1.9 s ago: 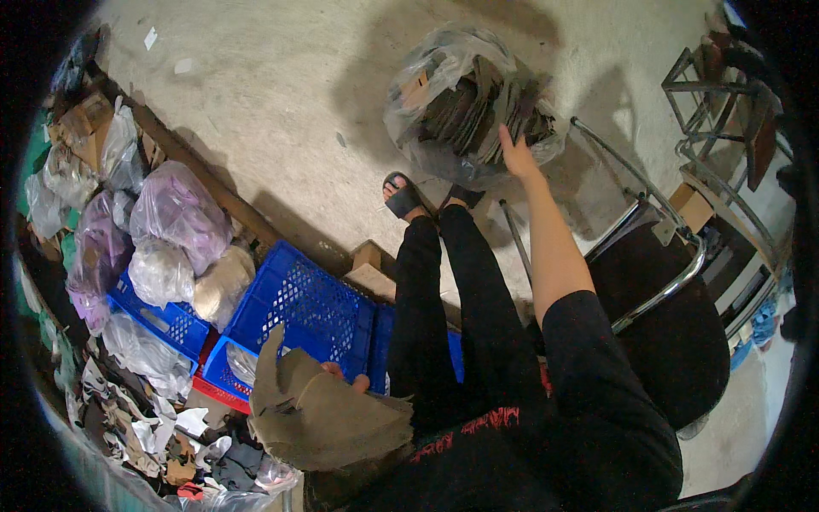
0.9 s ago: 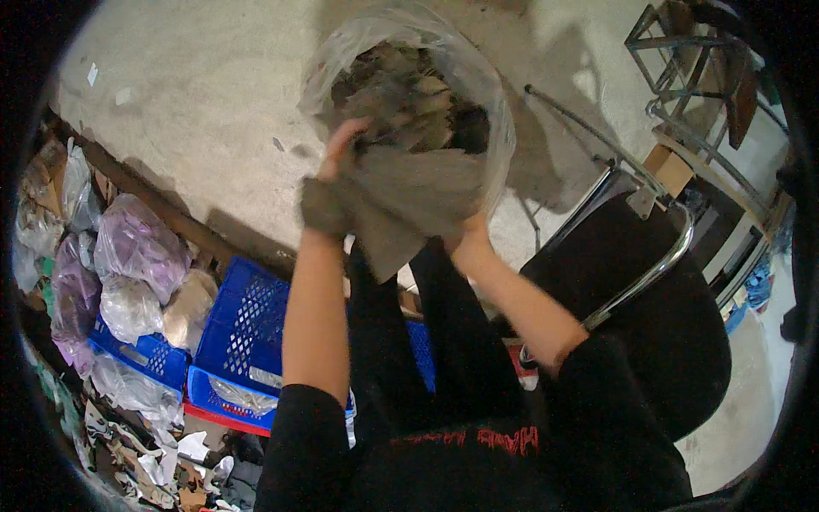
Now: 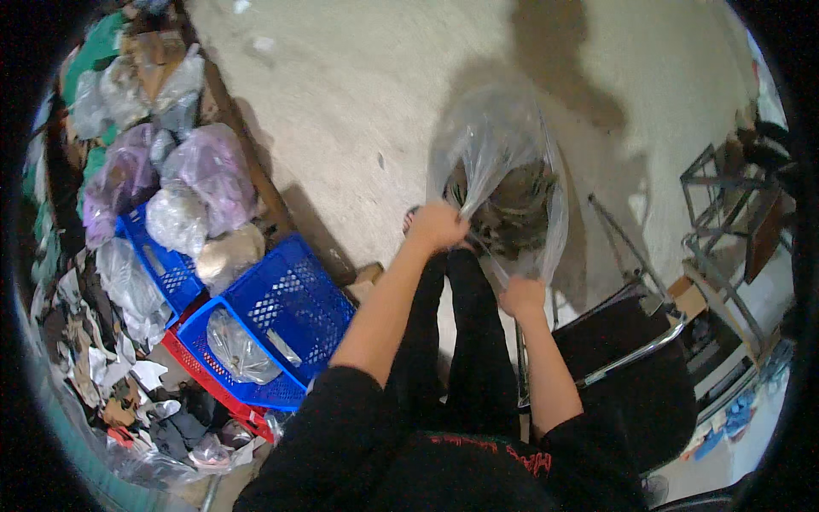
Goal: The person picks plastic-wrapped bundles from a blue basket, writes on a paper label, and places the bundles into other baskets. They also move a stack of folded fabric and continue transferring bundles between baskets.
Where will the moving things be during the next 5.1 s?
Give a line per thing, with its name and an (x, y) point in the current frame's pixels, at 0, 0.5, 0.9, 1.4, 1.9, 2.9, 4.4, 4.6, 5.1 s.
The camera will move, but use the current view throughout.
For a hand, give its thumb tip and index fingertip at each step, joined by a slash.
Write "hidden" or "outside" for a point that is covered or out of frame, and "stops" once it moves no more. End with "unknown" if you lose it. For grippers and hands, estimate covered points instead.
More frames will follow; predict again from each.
clear bag of olive fabric pieces: (499, 186) (457, 234) (324, 307) (166, 424) (199, 383) (177, 385) (219, 390) (215, 377) (228, 377)
left hand: (468, 216)/(453, 220) (423, 312)/(418, 306) (274, 406)/(287, 397) outside (225, 481)/(213, 466) (186, 491)/(192, 461) (153, 425)/(152, 419) (187, 422)/(176, 413) (198, 406)/(194, 401)
right hand: (506, 294)/(513, 294) (522, 321)/(532, 314) (326, 448)/(377, 432) unknown

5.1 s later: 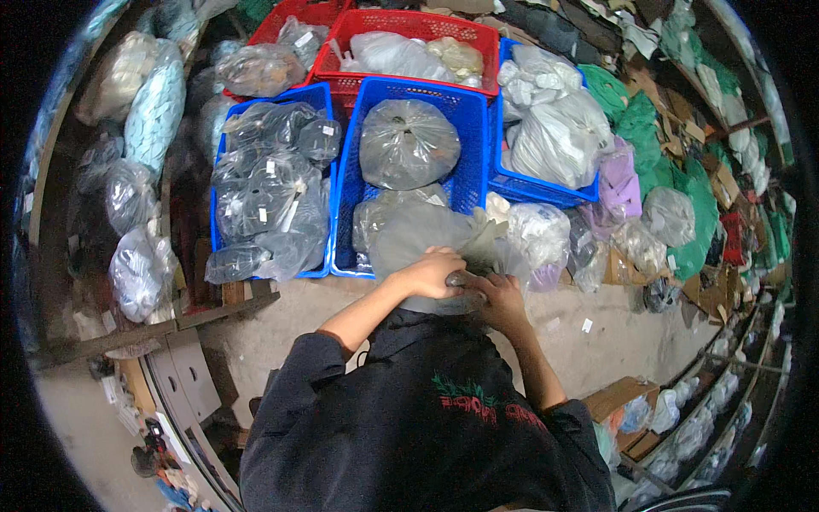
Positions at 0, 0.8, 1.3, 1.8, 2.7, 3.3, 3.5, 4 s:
clear bag of olive fabric pieces: (431, 250) (439, 256) (431, 250) (398, 204) (405, 203) (411, 199) stops
left hand: (456, 289)/(460, 275) (471, 236)/(463, 249) (456, 216)/(464, 233) (403, 152)/(419, 158) (434, 235)/(423, 213) (433, 288)/(420, 286) (453, 299)/(444, 296) (461, 301)/(449, 301)
right hand: (475, 294)/(475, 282) (465, 288)/(471, 289) (475, 280)/(472, 295) (467, 224)/(462, 244) (543, 301)/(542, 308) (556, 238)/(551, 232) (531, 284)/(524, 278) (536, 306)/(533, 311)

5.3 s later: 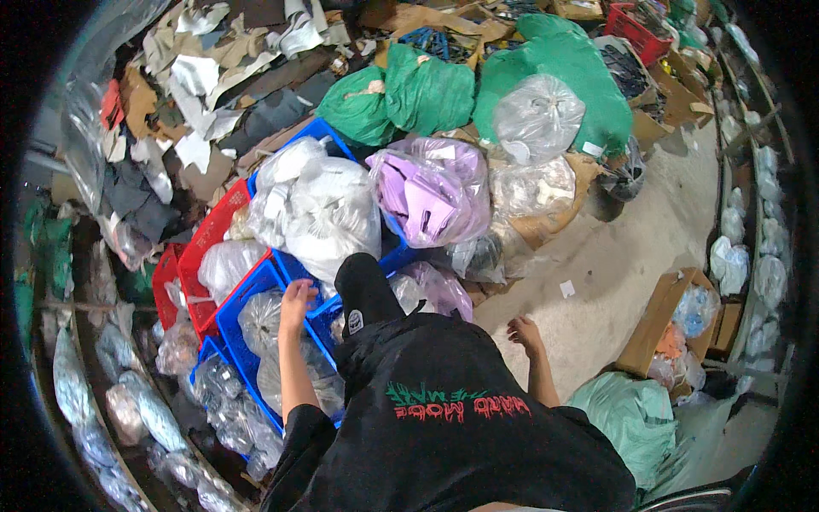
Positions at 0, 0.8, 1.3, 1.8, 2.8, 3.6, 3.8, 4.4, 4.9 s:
open bag of purple cut pieces: (420, 197) (416, 192) (434, 215) (430, 213) (414, 204) (441, 235) (478, 295) (501, 328) (504, 320)
left hand: (305, 283)/(310, 282) (372, 221)/(326, 205) (370, 227)/(330, 216) (368, 220)/(331, 212) (354, 216)/(320, 204) (421, 227)/(422, 215) (474, 293)/(479, 288) (486, 353)/(487, 359) (411, 251)/(408, 244)
right hand: (514, 319)/(509, 324) (422, 212)/(428, 204) (451, 244)/(466, 248) (453, 250)/(459, 249) (449, 222)/(450, 230) (469, 260)/(470, 262) (511, 318)/(509, 319) (519, 327)/(527, 325) (500, 327)/(509, 315)

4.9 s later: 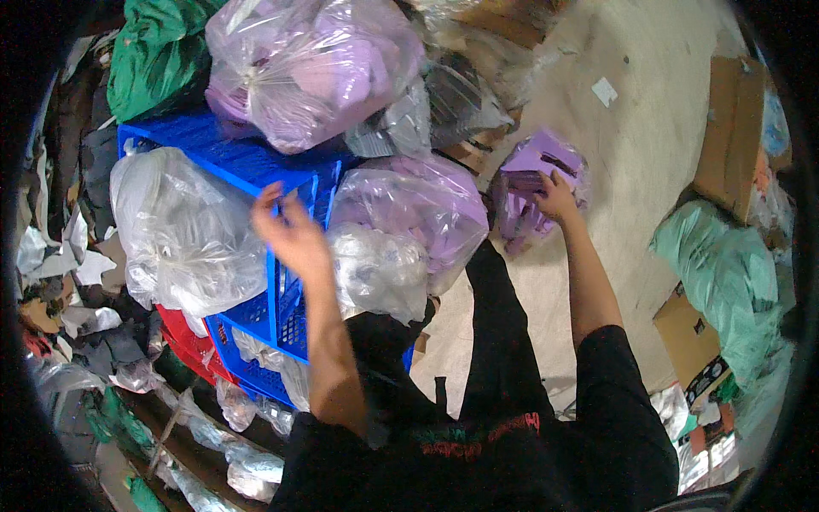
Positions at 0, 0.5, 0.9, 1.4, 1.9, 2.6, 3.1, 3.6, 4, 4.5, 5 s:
open bag of purple cut pieces: (537, 186) (504, 137) (504, 137) (504, 137) (504, 137) (504, 137) (504, 137) (504, 137) (540, 172) (531, 176) (542, 185)
knotted bag of purple pieces with label: (314, 67) (314, 67) (312, 60) (392, 60) (482, 79) (465, 78) (339, 58) (301, 44) stops
left hand: (298, 204)/(287, 194) (247, 184)/(266, 180) (269, 181)/(282, 190) (260, 185)/(287, 188) (265, 187)/(289, 192) (264, 192)/(281, 198) (274, 197)/(287, 201) (259, 190)/(269, 194) (243, 191)/(247, 199) (484, 142)/(463, 116) (530, 161)/(508, 130)
right hand: (535, 195)/(541, 170) (382, 94)/(367, 71) (260, 91)/(290, 69) (437, 121)/(439, 99) (523, 149)/(521, 139) (485, 133)/(484, 126) (304, 115)/(323, 105) (431, 159)/(437, 156) (535, 225)/(543, 219) (568, 180)/(572, 170) (603, 179)/(600, 179)

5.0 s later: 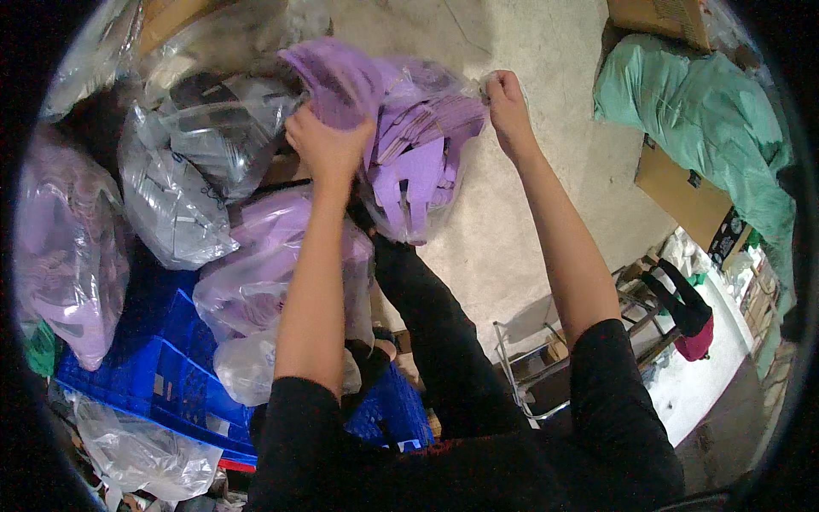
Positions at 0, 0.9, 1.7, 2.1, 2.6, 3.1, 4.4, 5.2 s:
open bag of purple cut pieces: (403, 143) (406, 154) (205, 435) (182, 342) (196, 345) (224, 428) stops
small clear bag of white pieces: (165, 469) (165, 469) (165, 469) (165, 469) (165, 469) (165, 469) (176, 467) (206, 466)
left hand: (369, 122)/(314, 104) (427, 273)/(427, 266) outside (261, 458)/(242, 447) (259, 466)/(253, 467) (246, 429)/(251, 416) (232, 432)/(236, 430) (238, 435)/(241, 432)
right hand: (489, 79)/(485, 80) (451, 160)/(441, 119) (233, 489)/(128, 437) (147, 309)/(107, 289) (155, 355)/(107, 339) (173, 466)/(154, 462) (153, 470)/(151, 460) (235, 495)/(232, 492)

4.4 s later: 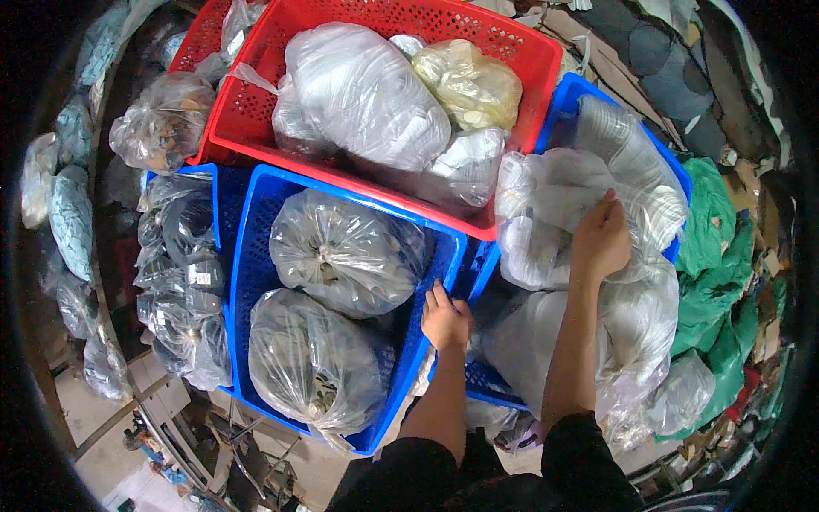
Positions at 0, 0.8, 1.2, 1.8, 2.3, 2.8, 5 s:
small clear bag of white pieces: (550, 218) (439, 154) stops
oblong clear bag of stacked white pieces: (630, 166) (630, 166) (622, 189) (511, 123) (368, 108) stops
large knotted bag of white pieces: (582, 339) (582, 339) (582, 339) (582, 339) (582, 339) (586, 326) (586, 314)
left hand: (454, 302)/(435, 280) (443, 300)/(429, 286) (445, 301)/(428, 281) (439, 291)/(422, 281) (448, 294)/(430, 278) (448, 294)/(431, 277) (424, 271)/(404, 256)
right hand: (607, 192)/(599, 207) (434, 299)/(438, 289) (675, 207)/(669, 221) (464, 150)/(471, 151) (549, 371)/(549, 368) (623, 341)/(635, 353) (607, 329)/(597, 337)

